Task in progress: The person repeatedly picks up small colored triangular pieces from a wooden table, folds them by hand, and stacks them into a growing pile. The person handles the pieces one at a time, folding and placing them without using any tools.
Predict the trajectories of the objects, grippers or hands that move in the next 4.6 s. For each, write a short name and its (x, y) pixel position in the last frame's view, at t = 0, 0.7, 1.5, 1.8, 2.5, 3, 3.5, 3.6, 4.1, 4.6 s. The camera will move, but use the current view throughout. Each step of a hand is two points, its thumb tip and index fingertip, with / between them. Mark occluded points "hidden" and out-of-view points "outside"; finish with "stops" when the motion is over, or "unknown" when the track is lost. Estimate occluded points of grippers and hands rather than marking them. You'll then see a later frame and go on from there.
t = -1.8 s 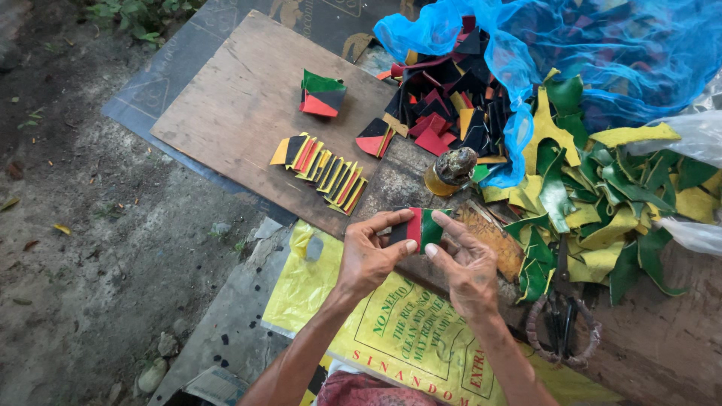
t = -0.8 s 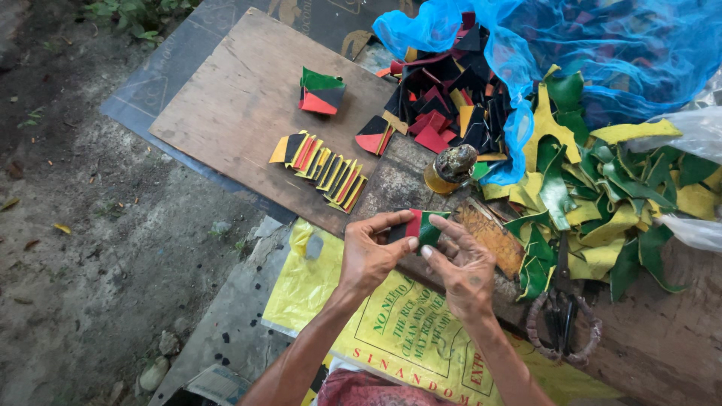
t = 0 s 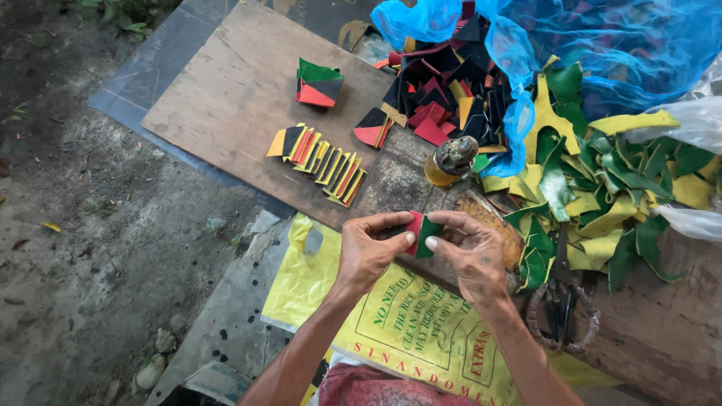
black, red and green striped patch: (417, 233) (419, 240) (420, 245) (416, 247) (413, 247) (413, 250) (421, 238) (423, 242) (427, 234) (425, 235)
right hand: (429, 244)/(434, 217) (434, 237)/(443, 208) (438, 235)/(453, 214) (436, 239)/(449, 213) (432, 239)/(446, 215) (430, 240)/(443, 217) (437, 231)/(446, 200) (434, 231)/(450, 202) (432, 236)/(455, 211) (422, 247)/(447, 205)

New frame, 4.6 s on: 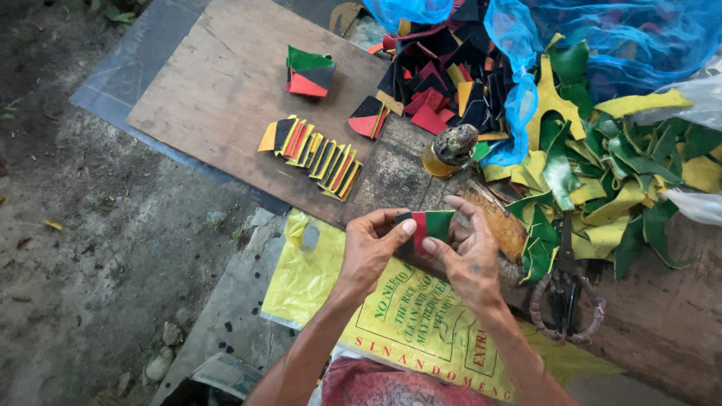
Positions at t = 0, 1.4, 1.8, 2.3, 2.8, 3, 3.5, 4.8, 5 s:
black, red and green striped patch: (425, 229) (430, 230) (427, 225) (412, 227) (316, 76) (310, 76) stops
green leather piece: hidden hidden hidden hidden hidden hidden hidden (339, 197) (362, 226)
left hand: (412, 224)/(412, 213) (415, 232)/(405, 204) (416, 239)/(403, 208) (395, 229)/(399, 206) (309, 75)/(289, 60) (303, 72)/(272, 36) (361, 122)/(376, 106) (318, 188)/(307, 169) (349, 210)/(340, 191)
right hand: (423, 242)/(448, 198) (435, 237)/(455, 206) (425, 246)/(444, 206) (424, 252)/(441, 185) (432, 227)/(442, 196) (431, 223)/(441, 195) (427, 217)/(435, 189) (368, 123)/(361, 84) (373, 218)/(369, 202)

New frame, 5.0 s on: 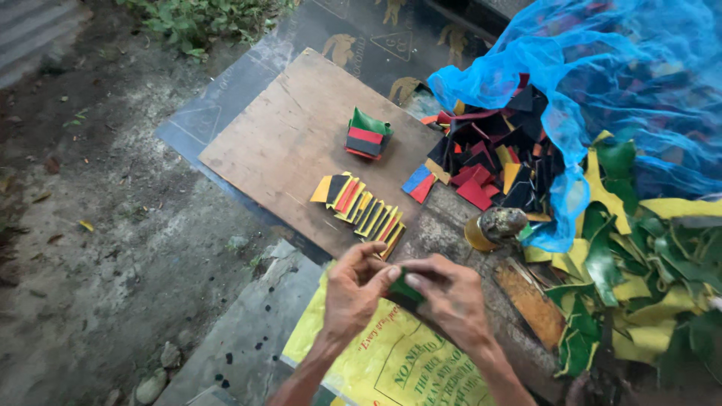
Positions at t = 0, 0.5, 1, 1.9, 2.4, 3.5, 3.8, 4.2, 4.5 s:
red and black leather piece: hidden (422, 302) (425, 284) (447, 291) (448, 291) (451, 293) (449, 293) (459, 293) (456, 304)
green leather piece: (405, 286) (427, 328) (476, 301) (471, 293) (470, 294) (474, 301) (472, 303) (479, 308) (479, 313)
left hand: (396, 270)/(388, 248) (415, 285)/(409, 270) (430, 291)/(428, 273) (449, 314)/(451, 282) (450, 314)/(452, 283) (452, 310)/(455, 285) (453, 311)/(453, 288) (467, 307)/(464, 285) (464, 313)/(465, 283)
right hand: (416, 280)/(414, 263) (437, 319)/(439, 305) (479, 311)/(477, 297) (476, 309)/(477, 293) (475, 309)/(477, 292) (465, 319)/(472, 290) (463, 321)/(471, 294) (483, 318)/(487, 290) (480, 327)/(484, 298)

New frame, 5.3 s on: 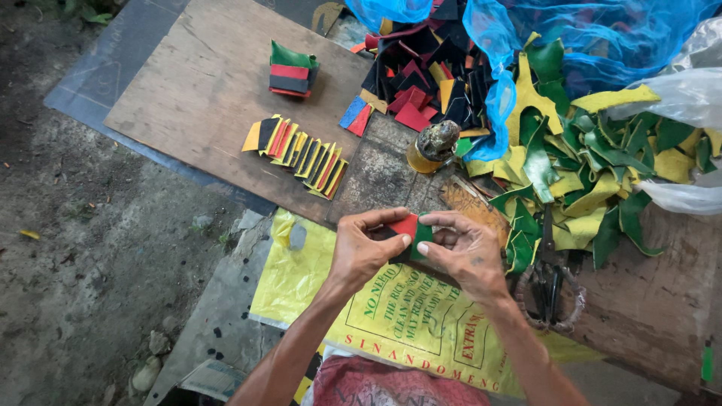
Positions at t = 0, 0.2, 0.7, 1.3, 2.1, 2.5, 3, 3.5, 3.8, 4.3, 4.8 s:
green leather piece: (423, 239) (424, 242) (421, 244) (419, 248) (420, 244) (417, 243) (412, 244) (414, 242) (413, 243) (413, 245) (410, 248)
left hand: (407, 238)/(406, 213) (408, 234)/(406, 216) (409, 236)/(407, 217) (414, 242)/(407, 221) (408, 235)/(405, 216) (407, 234)/(403, 215) (401, 224)/(396, 212) stops
right hand: (424, 249)/(424, 222) (427, 241)/(428, 220) (423, 243)/(426, 222) (431, 233)/(428, 220) (426, 233)/(427, 217) (423, 232)/(426, 216) (421, 230)/(423, 216) (420, 231)/(422, 217) stops

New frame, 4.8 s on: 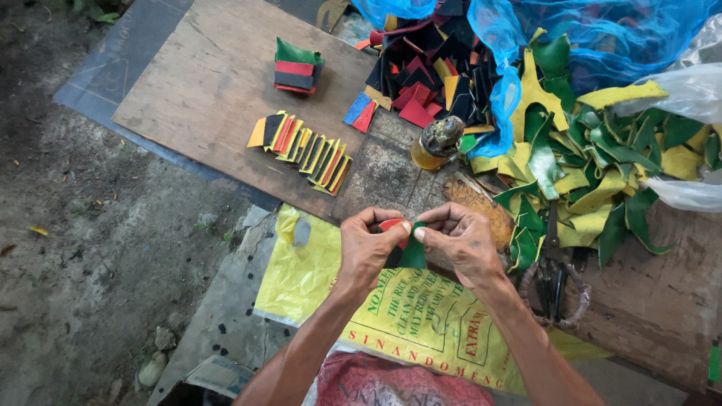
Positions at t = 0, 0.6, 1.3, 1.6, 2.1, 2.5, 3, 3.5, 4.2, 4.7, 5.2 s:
red and black leather piece: (394, 238) (405, 222) (406, 221) (407, 241) (292, 76) stops
green leather piece: (414, 247) (425, 237) (427, 225) (426, 228) (295, 59) stops
orange and black leather piece: (263, 132) (263, 132) (263, 132) (263, 132) (263, 132) (263, 132) (258, 140) (259, 136) (204, 113) (221, 162) (334, 211)
green leather piece: hidden hidden hidden hidden hidden hidden hidden hidden (208, 94) (233, 146) (351, 220)
left hand: (408, 224)/(402, 217) (411, 230)/(405, 210) (406, 218)/(407, 216) (397, 232)/(393, 227) (275, 64)/(267, 71) (242, 130)/(235, 98) (251, 161)/(250, 126) (250, 144)/(251, 125) (175, 92)/(164, 72) (199, 140)/(194, 117) (333, 213)/(338, 206)
right hand: (420, 232)/(422, 220) (428, 220)/(422, 219) (422, 227)/(425, 204) (418, 237)/(433, 194) (409, 216)/(414, 194) (411, 207)/(406, 205) (315, 168)/(296, 132) (303, 158)/(280, 118) (264, 149)/(238, 90) (264, 135)/(259, 107) (353, 226)/(345, 193)

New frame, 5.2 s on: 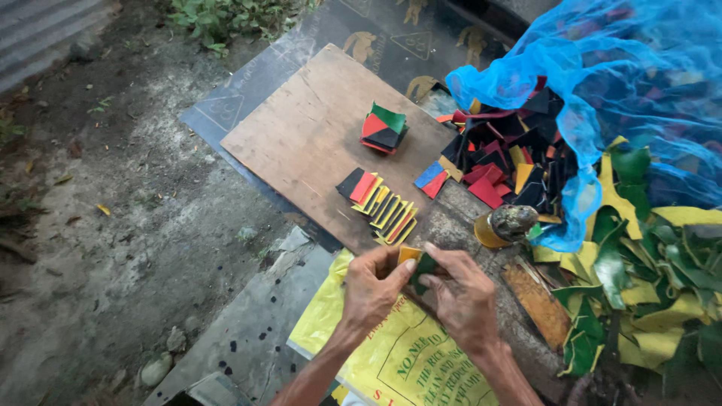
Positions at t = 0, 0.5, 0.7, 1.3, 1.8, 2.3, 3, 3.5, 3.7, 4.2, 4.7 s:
orange and black leather piece: (410, 259) (415, 253) (435, 256) (459, 267) stops
green leather piece: (425, 272) (467, 296) (499, 267) (491, 274) (487, 275) (490, 277) (494, 278) stops
left hand: (409, 261)/(413, 255) (418, 251)/(421, 251) (437, 266)/(426, 232) (470, 287)/(468, 255) (471, 289)/(472, 255) stops
right hand: (425, 278)/(427, 246) (489, 298)/(494, 281) (508, 289)/(510, 278) (483, 302)/(492, 273) (479, 304)/(489, 275) (484, 308)/(507, 267) (487, 305)/(499, 271) (487, 304)/(500, 269) (486, 305)/(499, 270) (507, 300)/(501, 272) (489, 305)/(501, 269)

